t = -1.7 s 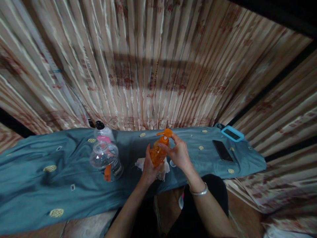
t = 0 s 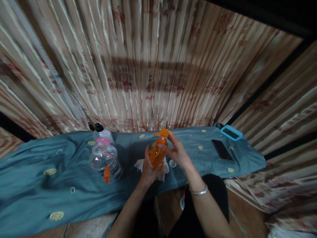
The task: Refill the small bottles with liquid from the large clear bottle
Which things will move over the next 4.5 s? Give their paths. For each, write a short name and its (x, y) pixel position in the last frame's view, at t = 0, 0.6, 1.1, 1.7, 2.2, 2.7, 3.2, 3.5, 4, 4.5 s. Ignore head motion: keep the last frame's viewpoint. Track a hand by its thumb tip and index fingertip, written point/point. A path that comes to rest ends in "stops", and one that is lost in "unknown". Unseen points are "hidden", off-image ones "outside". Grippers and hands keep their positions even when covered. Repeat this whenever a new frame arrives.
small white bottle cap: (172, 163) (172, 163) (172, 163) (172, 163) (173, 163) (178, 167) (172, 176) (169, 170) (152, 176) (122, 156)
left hand: (162, 161)/(149, 145) (163, 161)/(147, 146) (163, 161)/(146, 144) (159, 169)/(143, 150) (150, 176)/(136, 159) (146, 180)/(132, 164) (146, 178)/(134, 162) (155, 170)/(142, 153) (139, 182)/(126, 165) (114, 169)/(77, 157)
right hand: (157, 144)/(158, 134) (157, 143)/(159, 137) (157, 143)/(161, 135) (173, 167)/(178, 159) (169, 163)/(173, 158) (175, 167)/(178, 164) (169, 178)/(171, 170) (166, 173)/(168, 165) (150, 183)/(151, 172) (118, 163)/(120, 149)

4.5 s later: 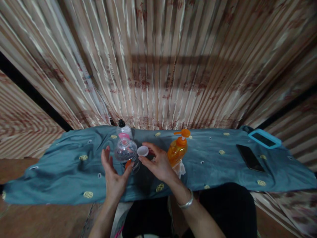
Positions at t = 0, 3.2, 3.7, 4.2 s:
small white bottle cap: (143, 151) (196, 164) stops
white tissue: (178, 169) (175, 150) (176, 155) (180, 153)
left hand: (134, 162)/(105, 148) (178, 162)/(161, 142) (176, 160)/(161, 141) (180, 163)/(167, 137)
right hand: (138, 158)/(140, 145) (169, 139)/(173, 137) (170, 151)/(181, 138) (168, 144)/(169, 140)

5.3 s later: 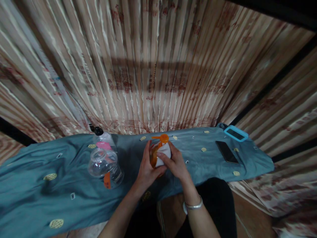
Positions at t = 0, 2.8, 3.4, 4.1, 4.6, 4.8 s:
orange pump bottle: (158, 153) (160, 159) (160, 159) (162, 159) (165, 156) (166, 158)
white tissue: (163, 155) (172, 184) (143, 155) (152, 162) (161, 155) (162, 153)
left hand: (167, 164)/(152, 141) (137, 198)/(139, 174) (141, 157)/(146, 152) (154, 158)/(156, 158) (161, 150)/(164, 147) (163, 145)/(167, 145)
right hand: (157, 151)/(158, 144) (169, 193)/(172, 167) (169, 155)/(167, 146) (172, 156)/(166, 147) (175, 158)/(172, 148) (174, 158)/(171, 148)

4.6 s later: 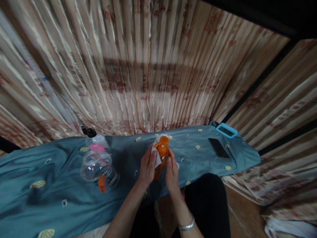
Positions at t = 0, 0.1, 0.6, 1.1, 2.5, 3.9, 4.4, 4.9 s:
orange pump bottle: (161, 155) (161, 157) (158, 159) (159, 159) (158, 158) (159, 159) (157, 158) (154, 157)
white tissue: (156, 155) (157, 153) (149, 159) (149, 152) (149, 155) (149, 178) (147, 190) (140, 197)
left hand: (156, 150)/(159, 147) (158, 145)/(162, 145) (152, 154)/(154, 154) (148, 154)/(150, 149) (149, 149)/(150, 149) (145, 165)/(152, 164) (147, 183)/(149, 184) (138, 184)/(140, 187)
right hand: (170, 157)/(167, 148) (169, 157)/(166, 148) (167, 157)/(164, 146) (151, 164)/(160, 148) (154, 164)/(154, 153) (157, 158)/(160, 152) unknown

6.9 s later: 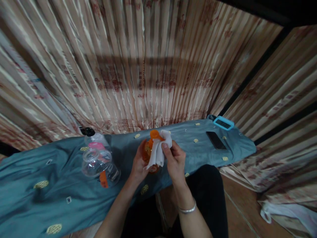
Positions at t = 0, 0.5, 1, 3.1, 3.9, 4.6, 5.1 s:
orange pump bottle: (150, 151) (152, 151) (153, 152) (176, 122) stops
white tissue: (159, 149) (158, 153) (164, 161) (149, 165) stops
left hand: (158, 160)/(147, 141) (156, 160)/(146, 145) (160, 160)/(145, 144) (180, 130)/(168, 116) (175, 137)/(167, 132) (176, 137)/(170, 130) (173, 146)/(164, 134)
right hand: (165, 143)/(161, 143) (160, 150)/(158, 142) (165, 156)/(161, 154) (171, 133)/(174, 129) (170, 137)/(172, 133) (171, 134)/(173, 132) (173, 136)/(175, 132)

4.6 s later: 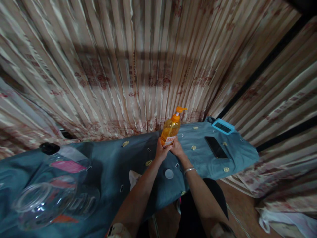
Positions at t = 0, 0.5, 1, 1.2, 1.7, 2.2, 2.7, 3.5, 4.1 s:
white tissue: (134, 178) (134, 178) (134, 178) (134, 178) (134, 178) (134, 178) (134, 178) (137, 186) (131, 189)
large clear plastic bottle: (54, 204) (54, 204) (54, 204) (54, 204) (54, 204) (63, 204) (88, 191) (87, 191) (69, 203)
left hand: (171, 146)/(164, 136) (168, 158)/(157, 143) (127, 220)/(122, 198) outside/(101, 222) (89, 223)/(49, 212) (96, 204)/(64, 196) (109, 196)/(95, 187) (108, 199)/(95, 188) (95, 208)/(83, 201)
right hand: (166, 140)/(168, 137) (168, 143)/(170, 138) (175, 157)/(176, 153) (173, 160)/(174, 156) (164, 171)/(167, 161) (163, 172)/(167, 162) (163, 172)/(166, 162) (137, 175)/(139, 172) (118, 195)/(123, 177)

